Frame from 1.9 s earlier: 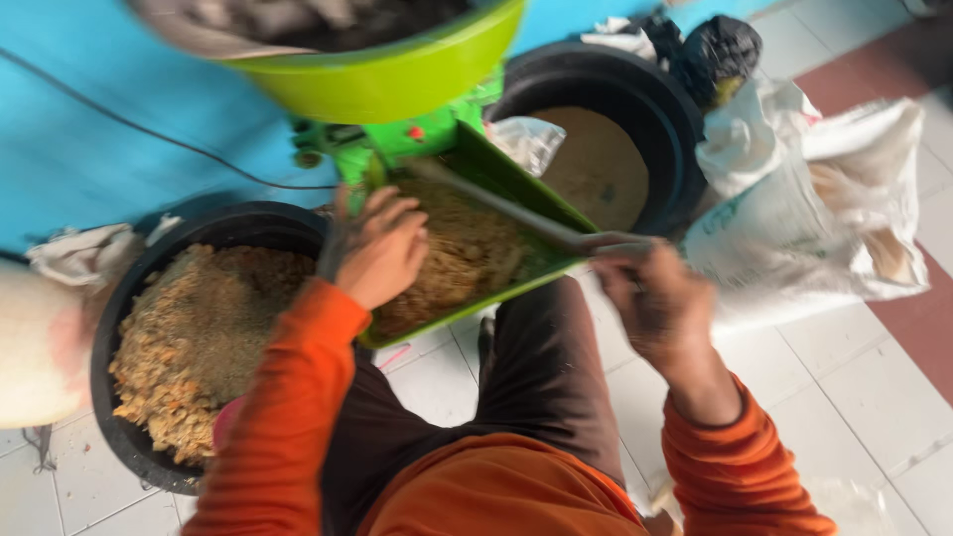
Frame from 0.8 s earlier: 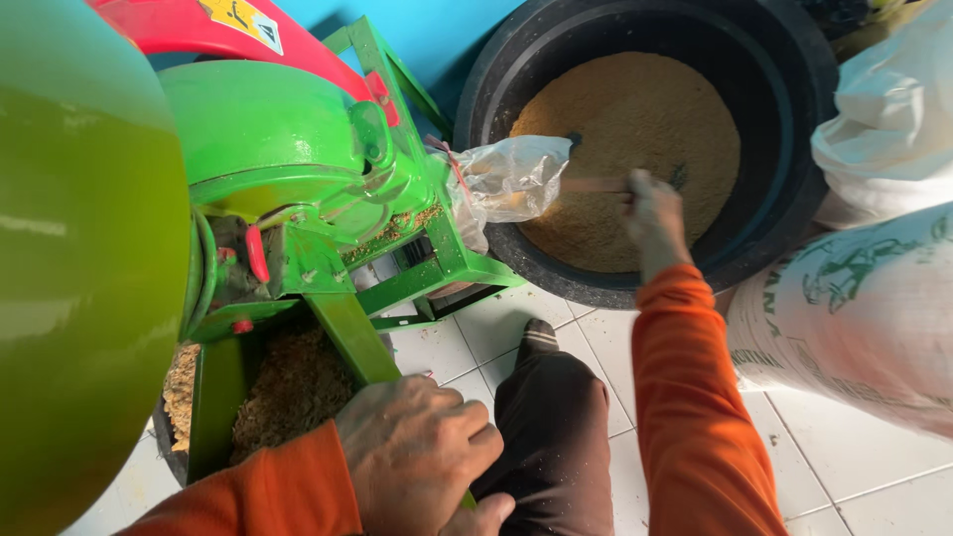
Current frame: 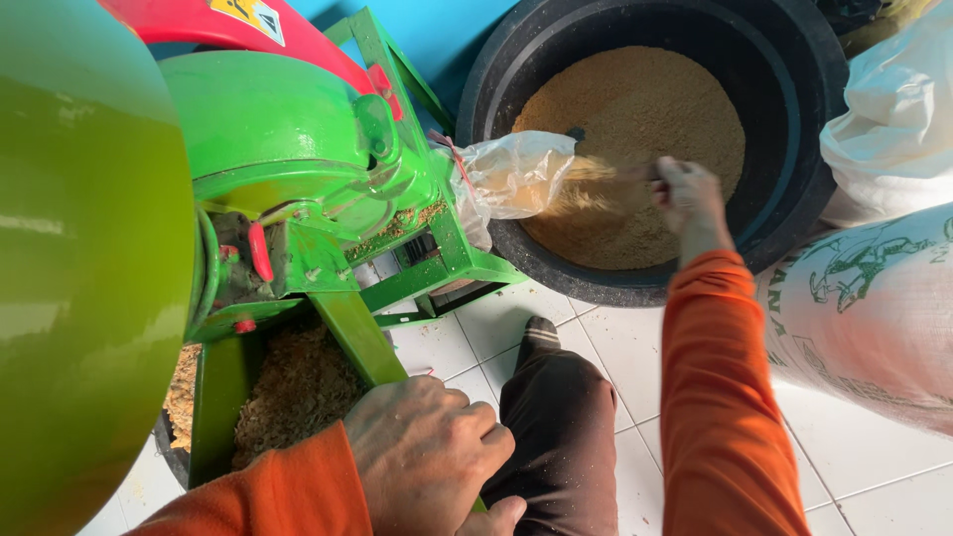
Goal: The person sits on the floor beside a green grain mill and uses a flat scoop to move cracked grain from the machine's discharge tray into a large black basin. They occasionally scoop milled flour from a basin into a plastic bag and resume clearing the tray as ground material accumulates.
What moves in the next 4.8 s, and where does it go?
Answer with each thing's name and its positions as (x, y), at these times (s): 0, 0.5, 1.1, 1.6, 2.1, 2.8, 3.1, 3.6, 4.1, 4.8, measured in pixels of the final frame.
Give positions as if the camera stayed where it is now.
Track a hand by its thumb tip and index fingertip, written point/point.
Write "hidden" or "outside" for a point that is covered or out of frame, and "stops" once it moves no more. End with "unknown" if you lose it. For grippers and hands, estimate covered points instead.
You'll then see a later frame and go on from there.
long wooden spatula: (614, 173) hidden hidden (653, 167) (663, 177) (676, 190) (633, 247) (616, 221) (637, 244) (591, 246)
left hand: (511, 519)/(464, 465) (565, 305)/(583, 260) (585, 171)/(625, 163) (594, 149)/(602, 148) (578, 150)/(587, 150) (560, 185)/(590, 177) (542, 177)/(573, 169) (537, 193)/(567, 179) (519, 204)/(534, 189) (518, 184)/(541, 176)
right hand: (659, 144)/(653, 150) (554, 148)/(551, 127) (572, 130)/(562, 133) (707, 128)/(697, 141) (520, 77)/(507, 61) (734, 176)/(726, 177) (664, 250)/(664, 246) (631, 221)/(633, 210) (658, 255)/(655, 238) (594, 252)/(595, 232)

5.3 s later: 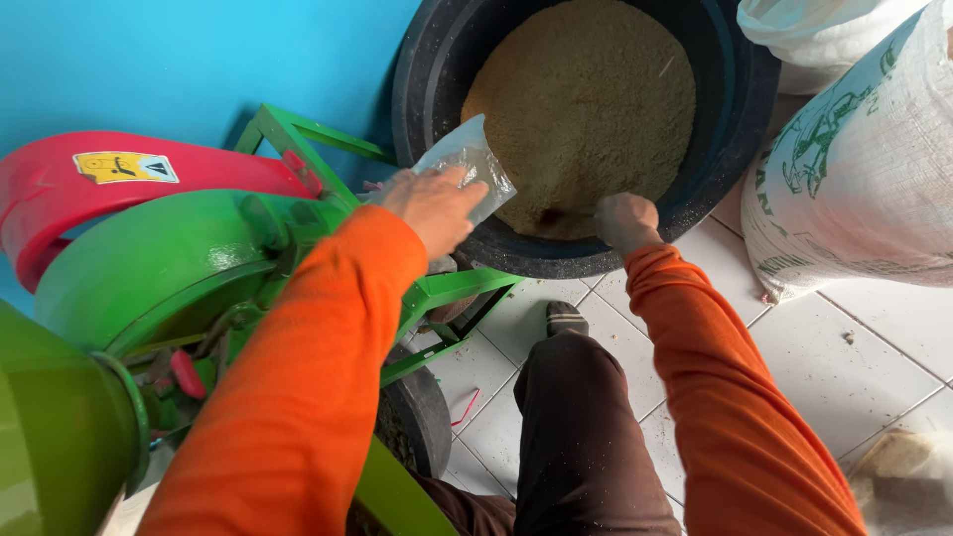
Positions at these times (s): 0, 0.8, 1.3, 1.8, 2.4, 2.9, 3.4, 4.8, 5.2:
long wooden spatula: (584, 214) (578, 188) (554, 462) outside outside outside outside outside outside
left hand: (464, 227)/(469, 201) outside outside outside outside (233, 458)/(245, 455) outside outside/(219, 528) outside
right hand: (595, 221)/(600, 221) (599, 204)/(603, 192) outside outside outside outside outside outside outside

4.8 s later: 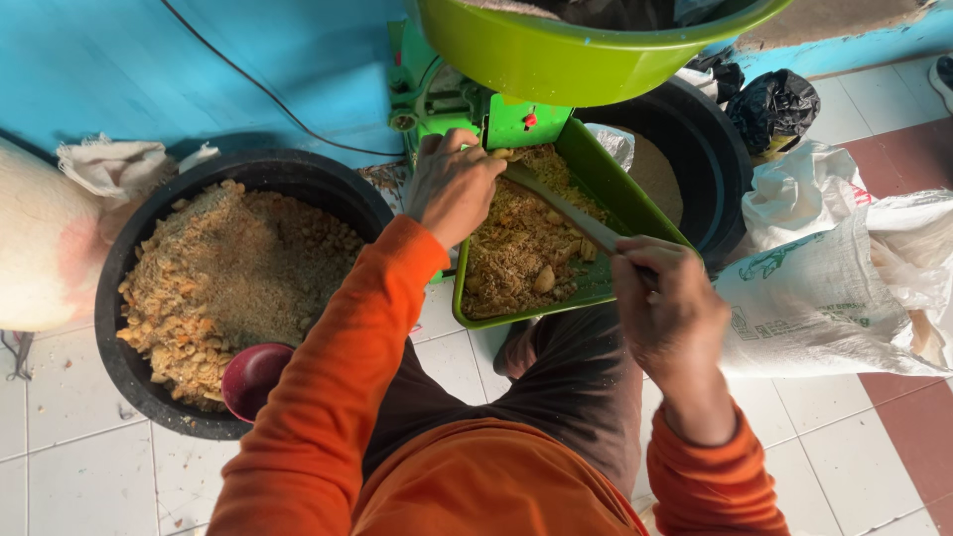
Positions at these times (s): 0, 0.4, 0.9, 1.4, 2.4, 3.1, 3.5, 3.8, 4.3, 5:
long wooden spatula: (588, 225) (585, 228) (682, 240) (596, 217) (646, 255) (647, 222) (613, 215) (597, 222) (631, 238) (692, 315)
left hand: (491, 177)/(500, 170) (499, 235)/(497, 227) (518, 220)/(482, 238) (519, 267)/(508, 252) (496, 259)/(493, 227) (503, 248)/(497, 237) (499, 255)/(492, 256) (503, 398)/(477, 353) (448, 411)/(434, 367) (480, 266)/(473, 280)
right hand: (618, 259)/(639, 260) (598, 257)/(614, 257) (718, 262)/(735, 263) (625, 263)/(641, 258) (674, 296)/(689, 290) (757, 241)/(764, 250) (692, 260)/(698, 258) (650, 272)/(665, 274) (681, 268)/(693, 267) (768, 350)/(795, 349)

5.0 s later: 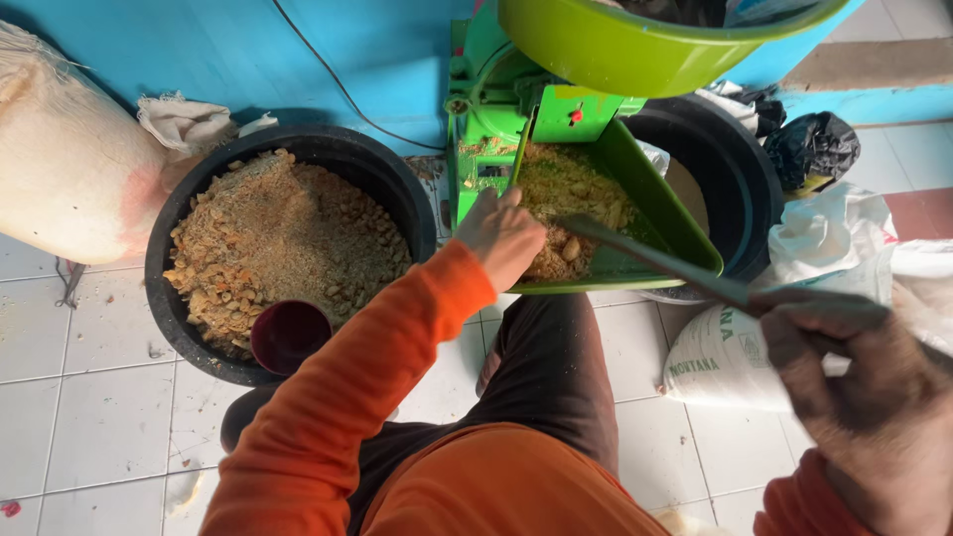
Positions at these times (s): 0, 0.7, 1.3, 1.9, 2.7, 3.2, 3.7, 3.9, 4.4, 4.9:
long wooden spatula: (707, 283) (636, 212) (615, 199) (634, 220) (630, 216) (632, 197) (613, 203) (620, 211) (635, 213) (623, 204)
left hand: (513, 241)/(504, 253) (525, 231)/(518, 235) (534, 217)/(536, 202) (530, 210)/(524, 209) (525, 217)/(518, 222) (522, 218)/(518, 223) (524, 219)/(524, 215) stops
right hand: (773, 318)/(797, 317) (670, 254)/(689, 246) (649, 244)/(671, 237) (670, 252)/(693, 249) (656, 251)/(680, 258) (653, 228)/(680, 229) (635, 240)/(655, 243) (633, 245)/(651, 252) (654, 245)/(677, 252) (651, 236)/(678, 244)

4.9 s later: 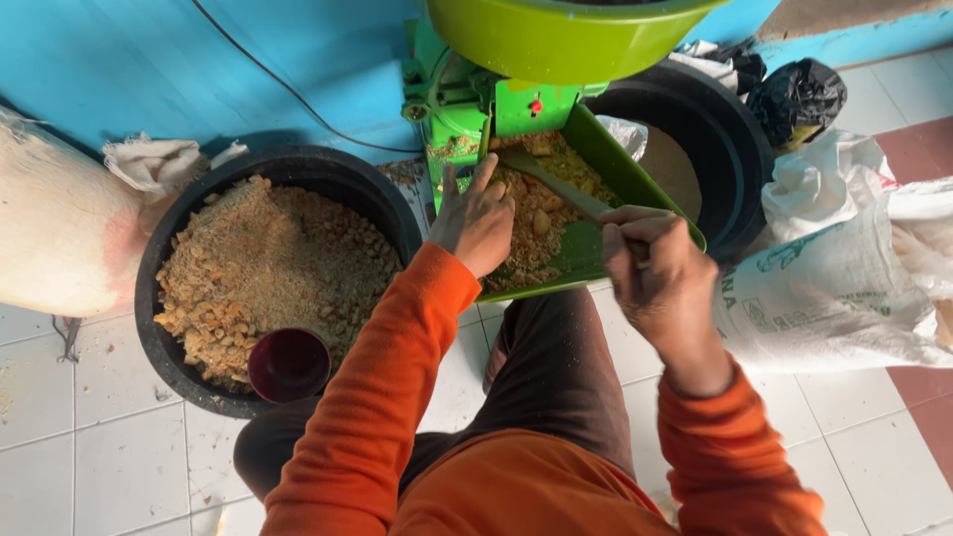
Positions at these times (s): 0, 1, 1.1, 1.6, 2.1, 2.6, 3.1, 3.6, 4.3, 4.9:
long wooden spatula: (584, 201) (637, 196) (628, 188) (618, 203) (752, 242) (651, 211) (610, 196) (624, 192) (627, 189) (606, 182)
left hand: (496, 222)/(496, 218) (499, 223)/(503, 207) (496, 224)/(504, 206) (498, 225)/(507, 210) (538, 238)/(550, 227) (510, 202)/(503, 198) (518, 196)/(505, 194) (513, 193)/(508, 187) (516, 198)/(499, 201) (509, 205)/(500, 198)
right hand: (617, 230)/(646, 237) (675, 211)/(700, 221) (660, 214)/(680, 217) (652, 230)/(669, 232) (850, 298)/(859, 276) (682, 232)/(701, 233) (639, 231)/(655, 229) (666, 225)/(685, 226) (663, 208)/(678, 215) (638, 208)/(659, 214)

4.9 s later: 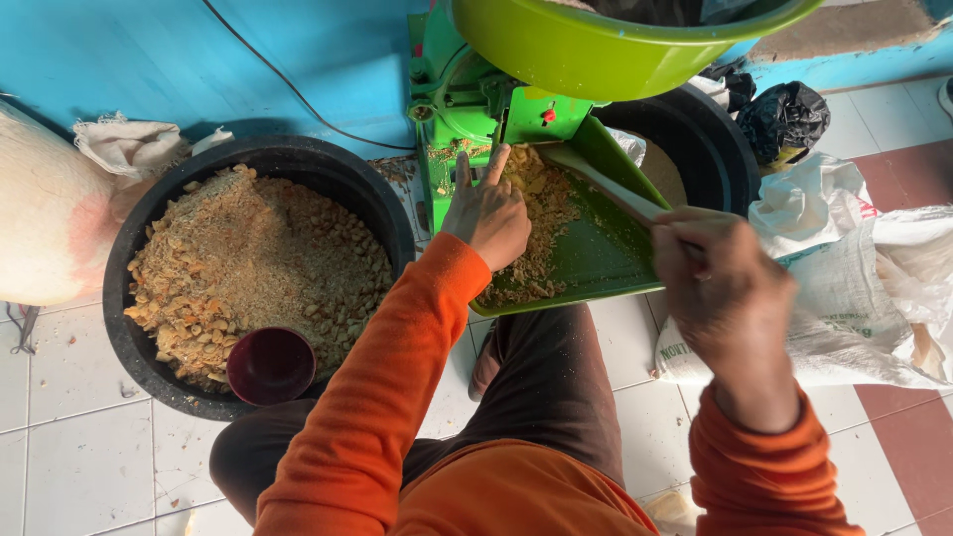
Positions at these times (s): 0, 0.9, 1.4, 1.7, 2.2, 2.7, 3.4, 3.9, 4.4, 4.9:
long wooden spatula: (633, 203) (636, 227) (624, 223) (629, 214) (749, 257) (648, 236) (567, 211) (597, 224) (631, 221) (659, 235)
left hand: (517, 214)/(507, 206) (517, 219)/(504, 219) (515, 231)/(503, 223) (516, 231)/(513, 220) (503, 238)/(491, 245) (503, 251)/(494, 257) stops
right hand: (665, 231)/(688, 239) (672, 260)/(692, 263) (646, 256)/(664, 259) (655, 234)/(671, 234) (849, 311)/(841, 320) (690, 254)/(724, 254) (586, 245)/(605, 246) (634, 265)/(651, 269) (653, 256)/(668, 260) (708, 273)/(729, 280)

